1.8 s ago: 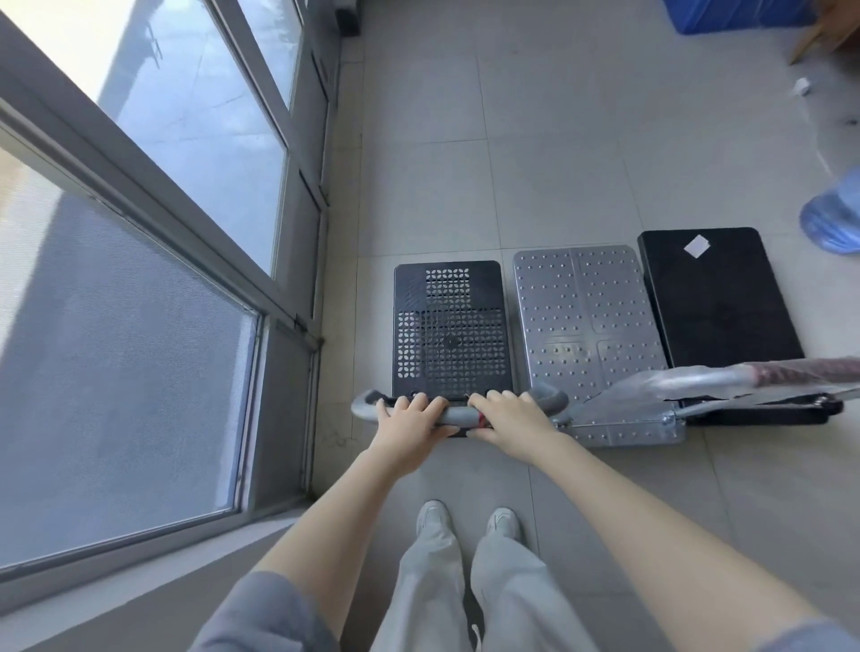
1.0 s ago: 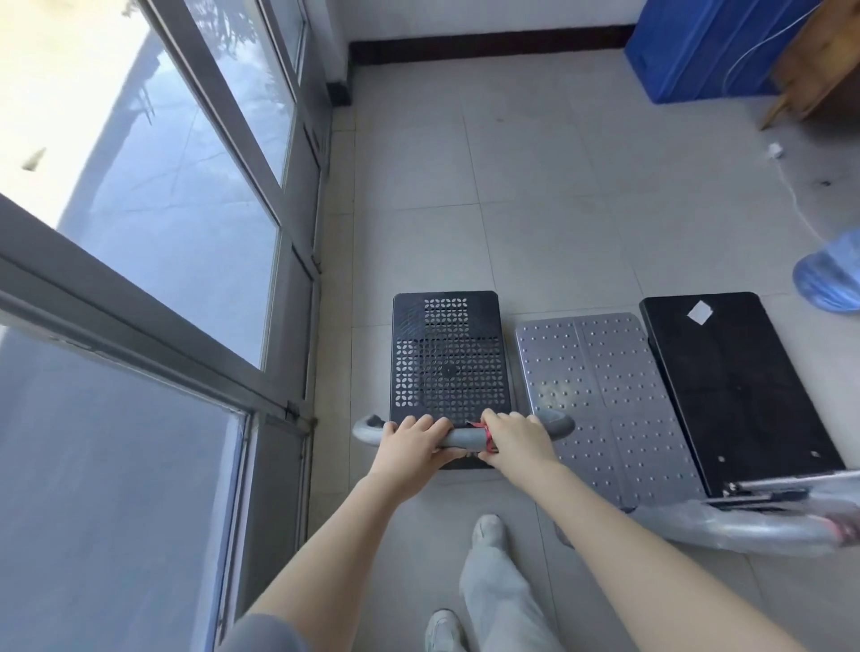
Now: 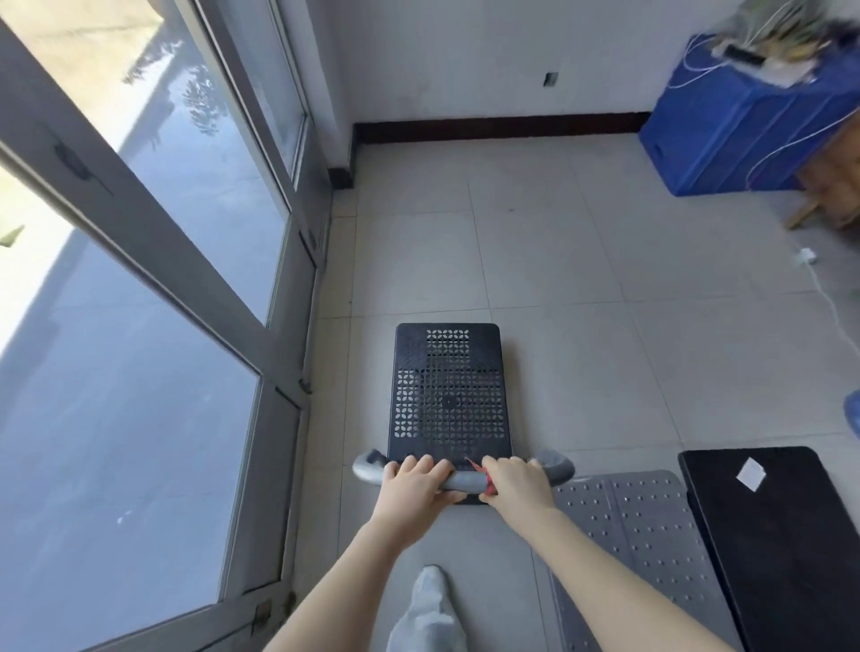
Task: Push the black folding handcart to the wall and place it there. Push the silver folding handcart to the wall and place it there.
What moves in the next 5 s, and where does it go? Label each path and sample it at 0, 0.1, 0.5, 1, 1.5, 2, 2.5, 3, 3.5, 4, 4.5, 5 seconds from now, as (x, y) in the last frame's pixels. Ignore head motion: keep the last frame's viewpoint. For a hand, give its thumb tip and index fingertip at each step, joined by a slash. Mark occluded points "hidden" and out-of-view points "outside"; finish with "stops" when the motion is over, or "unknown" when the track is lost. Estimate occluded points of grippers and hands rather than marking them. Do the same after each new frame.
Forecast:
black perforated folding handcart: (449, 406) (448, 373) (458, 263) (439, 162) (429, 93) (426, 47) (409, 16) (408, 7) (409, 0) outside stops
left hand: (463, 490)/(440, 477) (459, 448)/(441, 439) (468, 324)/(453, 325) (445, 207)/(430, 212) (434, 133)/(424, 139) (431, 80)/(422, 88) (413, 46)/(406, 53) (411, 35)/(405, 41) (412, 29)/(408, 35) outside outside outside
right hand: (482, 487)/(488, 467) (481, 446)/(487, 429) (484, 328)/(487, 317) (457, 218)/(461, 211) (446, 140)/(450, 137) (441, 92)/(443, 90) (424, 58)/(428, 57) (421, 48)/(425, 48) (421, 40)/(425, 37) outside outside outside

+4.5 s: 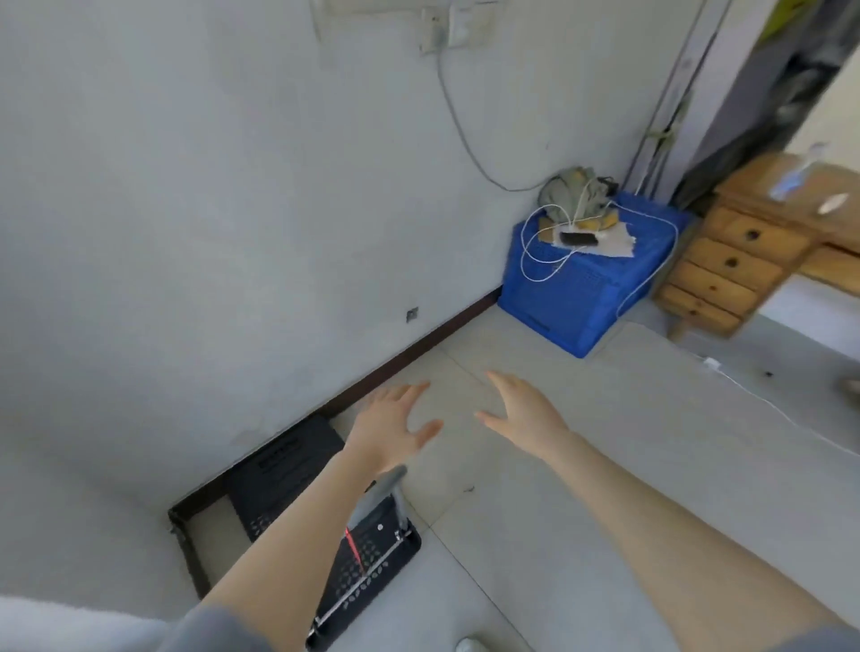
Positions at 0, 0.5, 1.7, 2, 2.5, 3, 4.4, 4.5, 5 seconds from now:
left hand: (439, 419)/(427, 377) (692, 534)/(706, 465) unknown
right hand: (475, 410)/(486, 366) (798, 588)/(843, 531) unknown

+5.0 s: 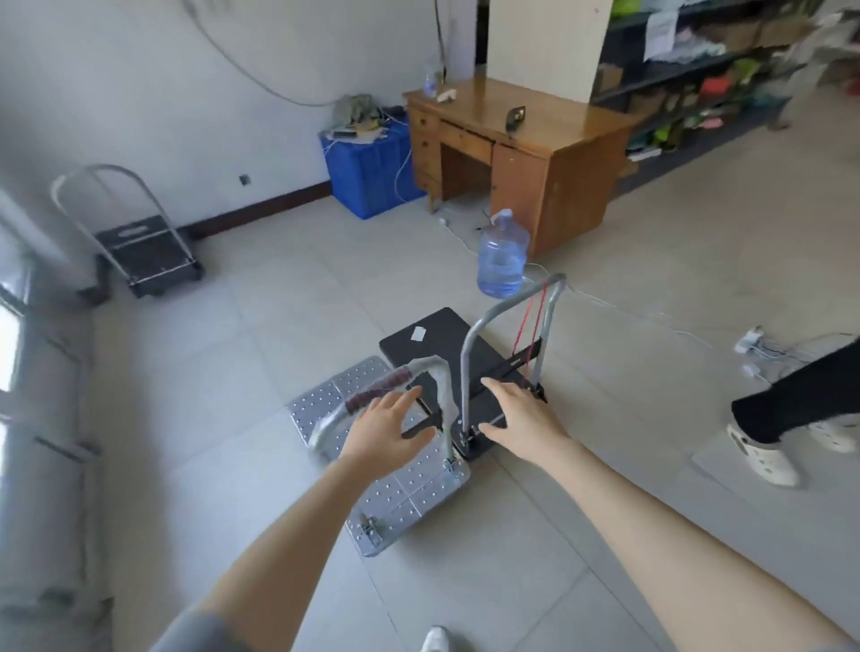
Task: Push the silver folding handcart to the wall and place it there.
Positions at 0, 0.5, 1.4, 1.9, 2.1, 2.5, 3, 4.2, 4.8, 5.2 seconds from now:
silver folding handcart: (379, 450) (379, 450) (368, 409) (347, 391) (337, 380) (324, 346) (295, 308) (240, 237) (224, 210) (215, 195)
left hand: (436, 426)/(420, 385) (359, 397)/(339, 369) (369, 397)/(355, 397) (335, 371)/(324, 373) (318, 358)/(308, 360) (310, 316)/(301, 320) (281, 275)/(273, 278) (217, 204)/(212, 208) (204, 180)/(199, 184) (200, 166)/(195, 170)
right hand: (480, 422)/(483, 374) (407, 376)/(399, 340) (392, 383)/(388, 376) (357, 359)/(356, 353) (341, 349)/(340, 343) (330, 307)/(328, 303) (297, 267)/(297, 263) (231, 200)/(234, 199) (215, 176)/(218, 176) (210, 163)/(213, 164)

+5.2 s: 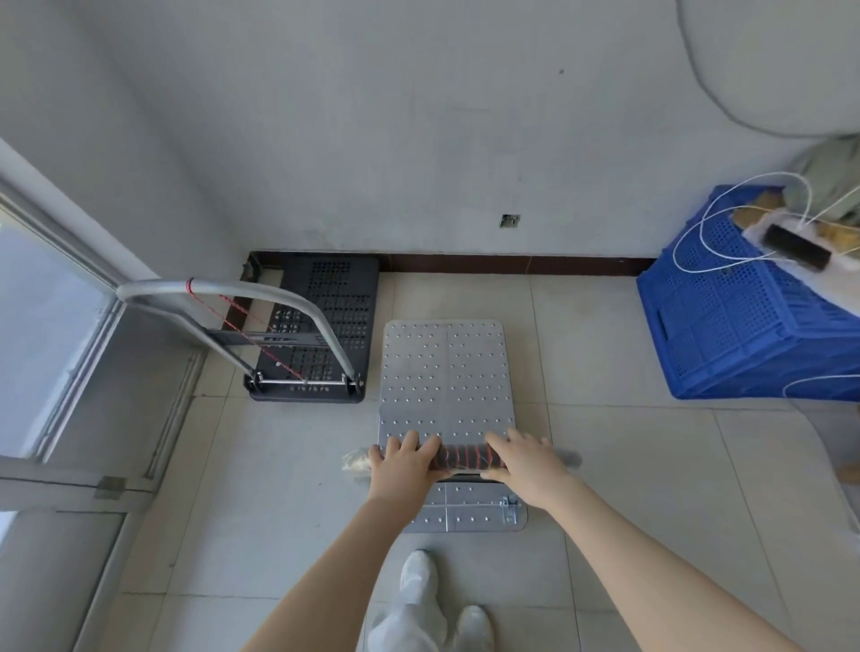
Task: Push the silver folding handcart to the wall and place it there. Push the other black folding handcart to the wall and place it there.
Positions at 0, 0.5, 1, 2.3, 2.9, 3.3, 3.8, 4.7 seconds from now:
silver folding handcart: (447, 419) (441, 359) (440, 328) (444, 327) (452, 334) stops
left hand: (447, 467)/(430, 447) (425, 346)/(415, 332) (426, 290)/(414, 279) (444, 266)/(436, 240) (525, 236)/(540, 191) (671, 387)/(720, 334) outside unknown
right hand: (481, 468)/(487, 438) (456, 347)/(467, 332) (453, 294)/(461, 280) (462, 275)/(465, 241) (558, 242)/(591, 198) (726, 441)/(812, 410) unknown

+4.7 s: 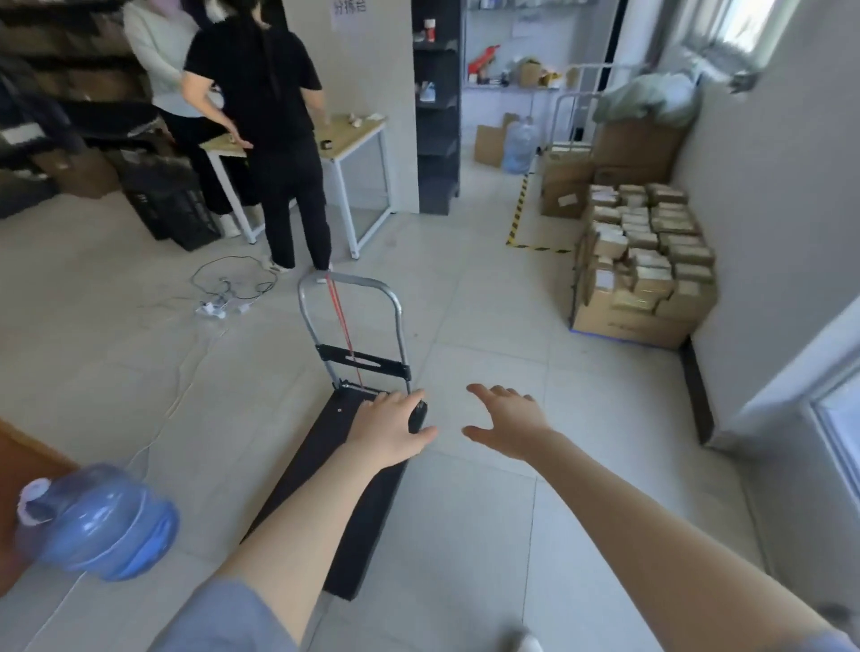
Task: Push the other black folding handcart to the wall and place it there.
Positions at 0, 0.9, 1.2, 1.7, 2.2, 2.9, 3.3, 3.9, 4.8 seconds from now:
black folding handcart with white sticker: (336, 477) (336, 477) (336, 477) (336, 477) (336, 477) (336, 477) (336, 477) (336, 477) (324, 313)
left hand: (436, 424)/(423, 387) (554, 242)/(540, 231) (549, 205)/(536, 197) (471, 174)/(453, 171) (394, 183)/(374, 186) (344, 195)/(328, 204) (379, 210)/(373, 222) (363, 249)/(357, 265) (353, 298)/(362, 301)
right hand: (463, 425)/(469, 384) (567, 245)/(567, 229) (557, 199)/(555, 185) (482, 165)/(473, 155) (395, 175)/(378, 170) (338, 189)/(315, 189) (356, 206)/(338, 212) (344, 249)/(329, 260) (335, 292)/(329, 297)

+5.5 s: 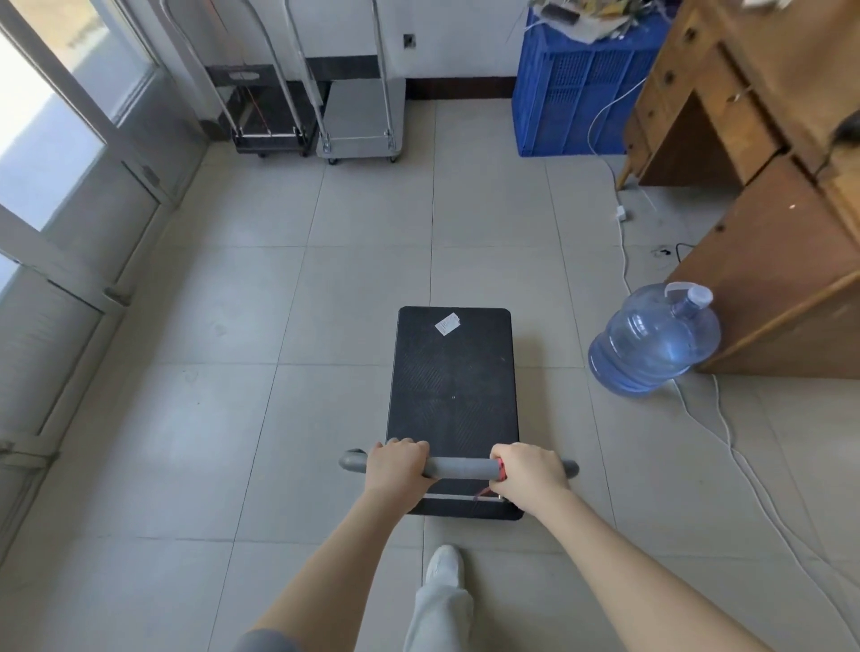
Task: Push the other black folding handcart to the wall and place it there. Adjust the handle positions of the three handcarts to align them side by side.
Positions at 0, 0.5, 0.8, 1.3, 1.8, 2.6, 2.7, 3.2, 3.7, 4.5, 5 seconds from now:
black folding handcart with white sticker: (454, 406) (452, 333) (455, 285) (456, 223) (463, 169) (462, 114) (462, 107) (462, 86) (465, 71) (463, 67) (458, 59)
left hand: (430, 465)/(418, 459) (427, 329)/(420, 324) (428, 253)/(424, 250) (445, 164)/(437, 163) (455, 99)/(450, 101) (456, 31)/(452, 32) (455, 25)/(452, 24) outside outside outside outside
right hand: (491, 475)/(494, 464) (483, 337)/(481, 332) (477, 260)/(476, 259) (483, 162)/(482, 166) (493, 89)/(491, 85) (486, 25)/(487, 31) (486, 19)/(486, 24) outside/(485, 1) outside outside outside

